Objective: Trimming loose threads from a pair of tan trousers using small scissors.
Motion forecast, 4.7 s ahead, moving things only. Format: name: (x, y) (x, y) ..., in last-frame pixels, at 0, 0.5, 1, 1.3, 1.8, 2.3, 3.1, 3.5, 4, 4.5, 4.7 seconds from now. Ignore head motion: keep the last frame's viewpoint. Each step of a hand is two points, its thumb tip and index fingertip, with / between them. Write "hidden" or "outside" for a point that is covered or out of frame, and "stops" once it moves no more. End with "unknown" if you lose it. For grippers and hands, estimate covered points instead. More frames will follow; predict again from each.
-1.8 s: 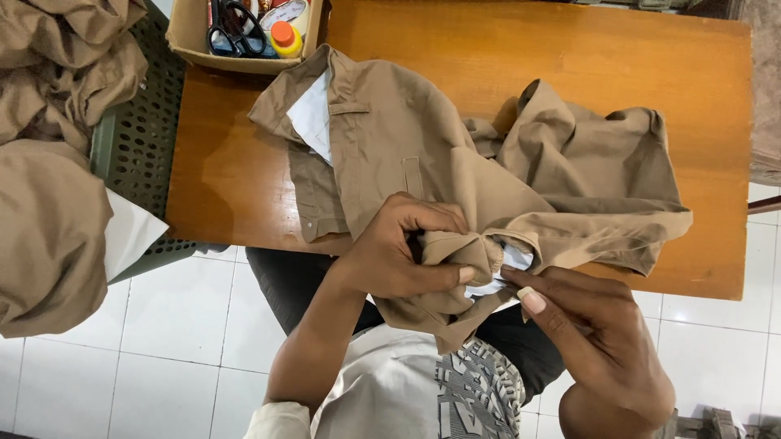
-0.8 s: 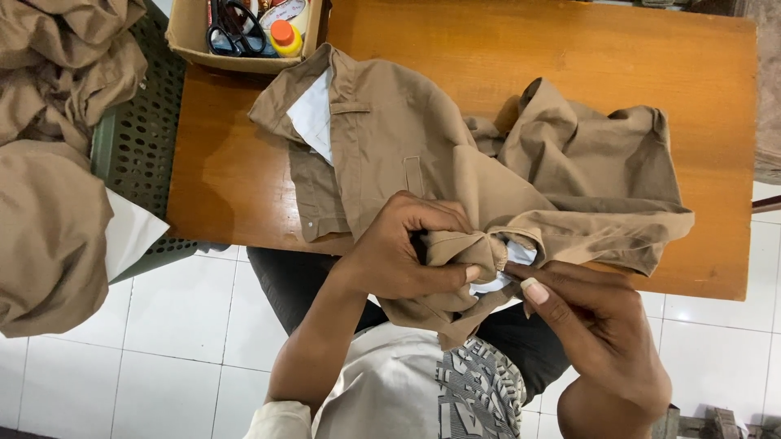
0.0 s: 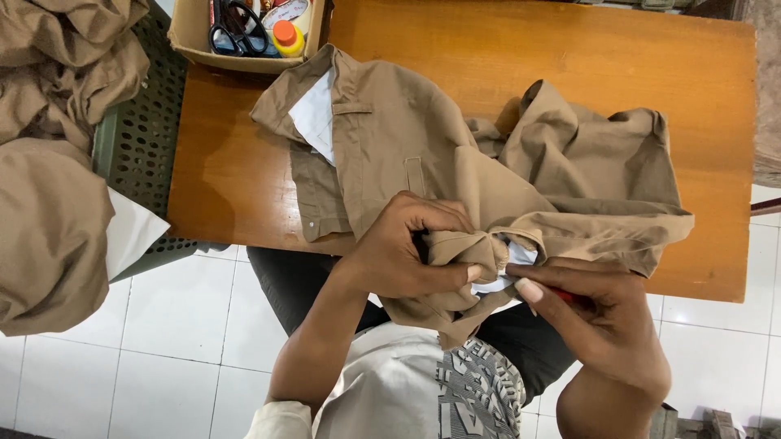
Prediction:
tan trousers: (473, 189) (475, 187) (471, 185) (470, 184) (471, 181) (474, 185) (471, 196) (468, 199) (468, 178) (501, 117) (490, 170)
small red-handled thread snips: (553, 291) (541, 292) (522, 285) (565, 278) (565, 322) (571, 280) (662, 263) (661, 252) (734, 195) (772, 135) (597, 267)
left hand: (487, 274)/(476, 263) (489, 247)/(464, 254) (476, 230)/(422, 238) (470, 230)/(433, 239) (465, 221)/(442, 234) (443, 238)/(448, 220) (340, 210)/(332, 189) (385, 267)/(372, 276) (323, 171)/(283, 161) (279, 23)/outside (301, 206)/(295, 190)
right hand: (523, 290)/(508, 271) (496, 262)/(520, 247) (495, 245)/(505, 248) (523, 252)/(524, 258) (514, 320)/(516, 322) (522, 263)/(533, 244) (616, 224)/(631, 213) (618, 218)/(633, 209) (698, 138)/(714, 146) (765, 79)/(768, 82) (599, 239)/(576, 225)

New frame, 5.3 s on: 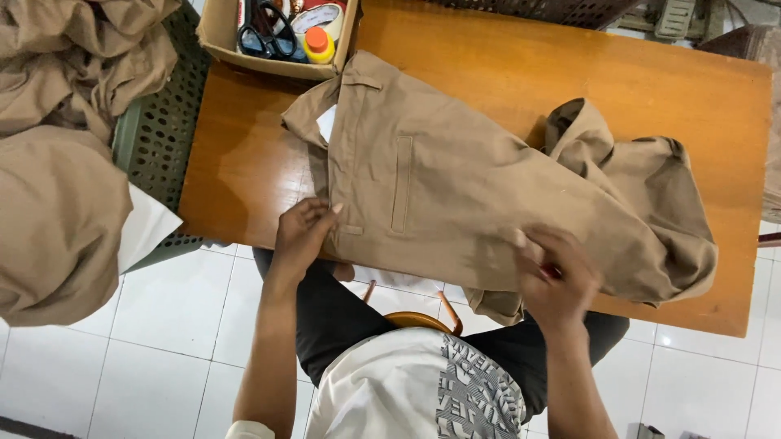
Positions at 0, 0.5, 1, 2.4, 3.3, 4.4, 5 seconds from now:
tan trousers: (500, 195) (500, 197) (499, 201) (499, 197) (506, 190) (486, 179) (482, 184)
small red-handled thread snips: (549, 271) (439, 227) (491, 283) (506, 281) (472, 239) (522, 215) (528, 223)
left hand: (343, 204)/(336, 197) (387, 230)/(390, 194) (408, 274)/(411, 232) (387, 232)/(396, 208) (415, 226)/(420, 238) (439, 242)/(432, 238) (413, 246)/(411, 224)
right hand: (521, 233)/(524, 232) (418, 226)/(414, 213) (448, 261)/(448, 251) (484, 259)/(492, 256) (460, 233)/(447, 207) (487, 222)/(467, 206) (494, 234)/(488, 218)

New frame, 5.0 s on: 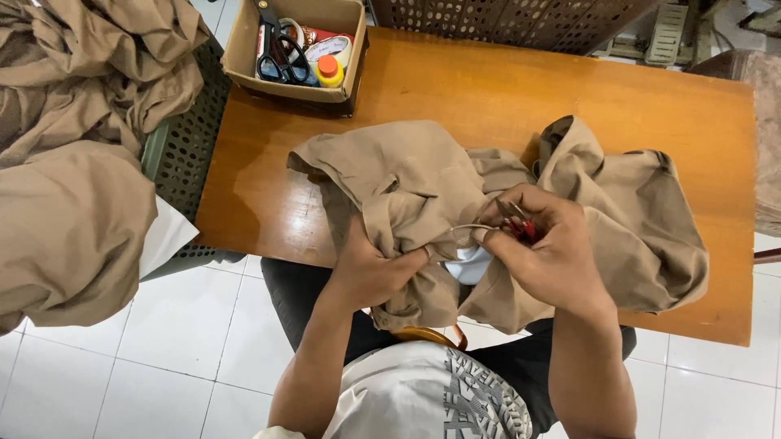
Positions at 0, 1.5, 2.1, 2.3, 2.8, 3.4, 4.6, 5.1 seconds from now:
tan trousers: (476, 189) (487, 194) (492, 204) (493, 206) (500, 213) (499, 214) (496, 203) (495, 204)
small red-handled thread snips: (519, 223) (504, 254) (510, 273) (520, 281) (544, 302) (535, 302) (518, 290) (506, 283)
left hand: (414, 247)/(412, 229) (427, 235)/(431, 233) (470, 275)/(467, 251) (459, 276)/(464, 263) (431, 262)/(433, 274) (447, 273)/(436, 250) (467, 262)/(454, 241) (471, 257)/(439, 231)
right hand: (488, 234)/(482, 219) (466, 263)/(474, 215) (496, 247)/(500, 236) (509, 250)/(512, 245) (530, 259)/(534, 258) (524, 264)/(510, 268) (492, 266)/(496, 245) (499, 260)/(495, 238)

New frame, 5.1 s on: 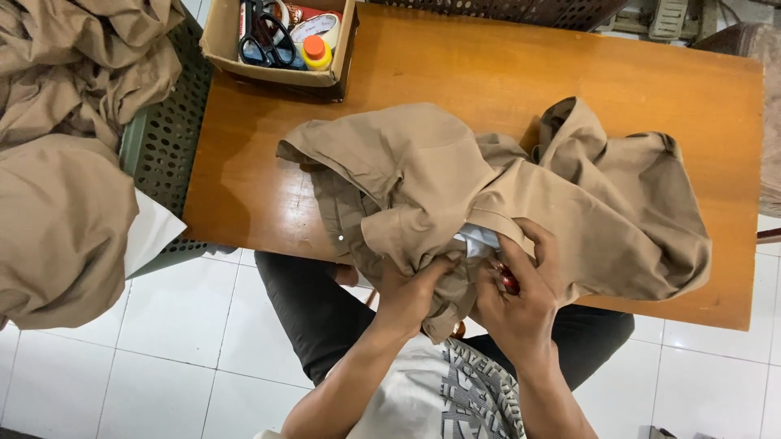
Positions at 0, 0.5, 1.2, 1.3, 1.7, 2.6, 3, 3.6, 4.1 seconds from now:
small red-handled thread snips: (506, 279) (509, 278) (494, 288) (488, 290) (494, 285) (516, 307) (530, 310) (529, 300) (527, 294)
left hand: (469, 251)/(436, 222) (450, 249)/(428, 222) (439, 252)/(430, 235) (427, 250)/(420, 234) (442, 247)/(424, 226) (464, 262)/(459, 261) (473, 268)/(450, 239) (477, 260)/(465, 258) (474, 261)/(463, 267)
right hand: (499, 255)/(494, 233) (498, 266)/(489, 244) (501, 265)/(490, 254) (491, 257)/(489, 260) (499, 254)/(495, 270) (471, 277)/(495, 266) (509, 265)/(503, 280) (509, 263)/(504, 274) (492, 258)/(494, 269)

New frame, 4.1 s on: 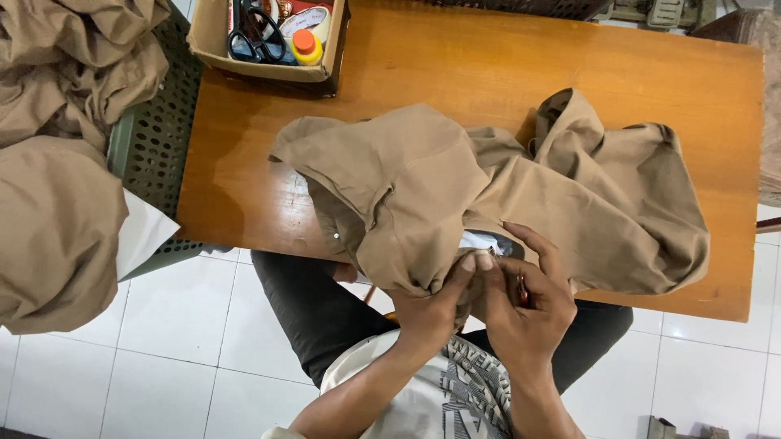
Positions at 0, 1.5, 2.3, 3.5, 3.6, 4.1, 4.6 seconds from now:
small red-handled thread snips: (522, 290) (529, 303) (542, 292) (529, 322) (533, 324) (543, 323) (560, 325)
left hand: (469, 257)/(457, 264) (476, 258)/(467, 261) (415, 271)/(398, 285) (469, 270)/(456, 247) (469, 273)/(455, 245) (489, 283)/(466, 266) (479, 274)/(464, 249)
right hand: (486, 255)/(488, 265) (510, 263)/(509, 274) (517, 258)/(517, 272) (490, 277)/(498, 270) (492, 278)/(498, 276) (504, 279)/(499, 287) (515, 278)/(509, 289)

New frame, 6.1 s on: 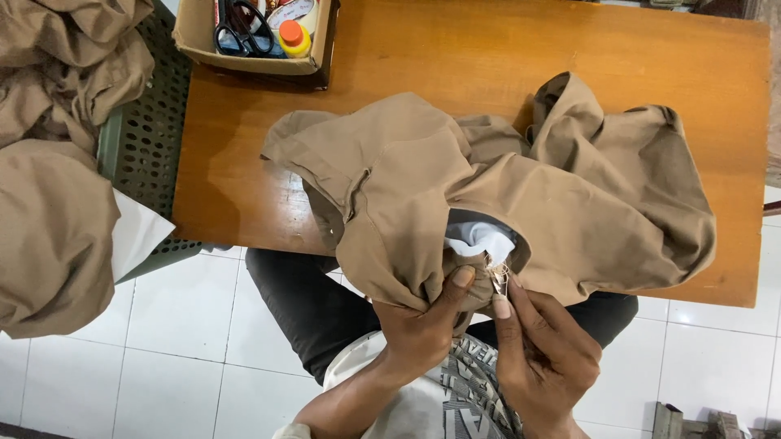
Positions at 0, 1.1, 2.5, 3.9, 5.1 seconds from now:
small red-handled thread snips: (502, 288) (499, 299) (553, 308) (527, 310) (504, 287)
left hand: (470, 269)/(460, 263) (469, 263)/(463, 255) (475, 269)/(468, 247) (462, 259)/(440, 229) (472, 266)/(469, 257)
right hand: (501, 298)/(512, 280) (496, 309)/(507, 287) (512, 272)/(512, 276) (535, 320)/(527, 289) (513, 293)/(515, 279)

